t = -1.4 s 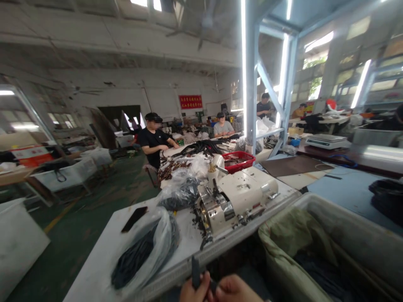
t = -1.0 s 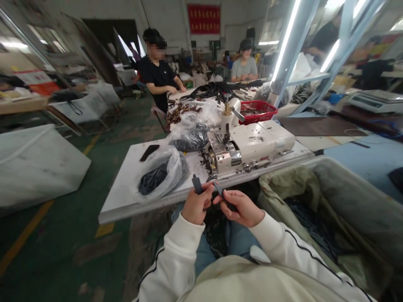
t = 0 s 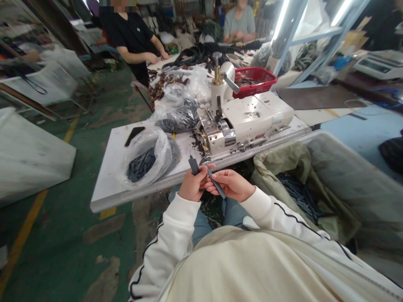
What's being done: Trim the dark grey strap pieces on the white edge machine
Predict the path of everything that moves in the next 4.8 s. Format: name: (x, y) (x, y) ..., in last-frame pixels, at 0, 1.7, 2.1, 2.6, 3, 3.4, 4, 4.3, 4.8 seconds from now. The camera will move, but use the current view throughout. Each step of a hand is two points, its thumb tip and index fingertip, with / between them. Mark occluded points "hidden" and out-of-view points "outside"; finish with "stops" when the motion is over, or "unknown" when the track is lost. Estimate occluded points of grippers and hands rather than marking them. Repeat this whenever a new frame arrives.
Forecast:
bunch of dark grey strap pieces: (194, 167) hidden hidden hidden hidden (187, 178) (192, 175) (182, 177) (177, 185)
dark grey strap piece: (217, 185) hidden hidden hidden hidden (210, 180) (216, 189) (215, 150) (218, 132)

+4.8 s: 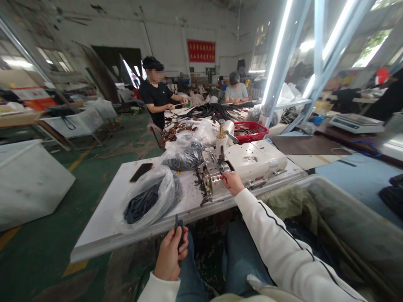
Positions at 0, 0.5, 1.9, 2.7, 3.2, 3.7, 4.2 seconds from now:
bunch of dark grey strap pieces: (179, 230) (184, 226) (196, 215) (200, 215) (195, 213) (187, 220) (189, 221)
dark grey strap piece: hidden hidden (219, 225) (221, 233) (217, 202) (223, 174) hidden
left hand: (185, 227)/(186, 230) (190, 223)/(193, 226) (205, 215)/(207, 217) (209, 217)/(211, 216) (202, 214)/(204, 212) (191, 217)/(194, 220) (187, 215)/(198, 217)

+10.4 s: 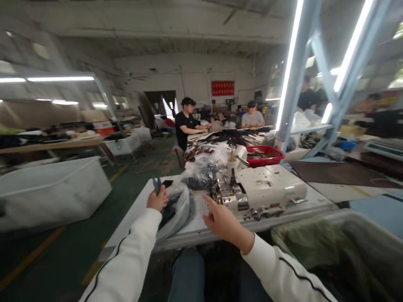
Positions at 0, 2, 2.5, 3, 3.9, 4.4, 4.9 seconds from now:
dark grey strap piece: hidden (212, 212) (217, 215) (219, 220) (220, 221) (234, 196) hidden
right hand: (206, 216)/(203, 197) (213, 201)/(208, 210) (216, 203)/(213, 213) (218, 209)/(214, 219) (221, 211)/(215, 216) (234, 193)/(236, 198) (287, 211)/(279, 215)

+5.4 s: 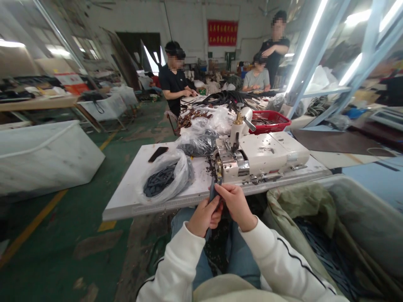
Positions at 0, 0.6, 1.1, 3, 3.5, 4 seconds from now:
bunch of dark grey strap pieces: (212, 195) (205, 186) hidden (199, 185) (207, 196) (216, 208)
dark grey strap piece: hidden (217, 188) (221, 179) hidden hidden hidden
left hand: (220, 194)/(221, 208) (217, 187)/(217, 198) unknown
right hand: (215, 185)/(212, 193) (227, 172)/(223, 176) (229, 172)/(226, 175) unknown

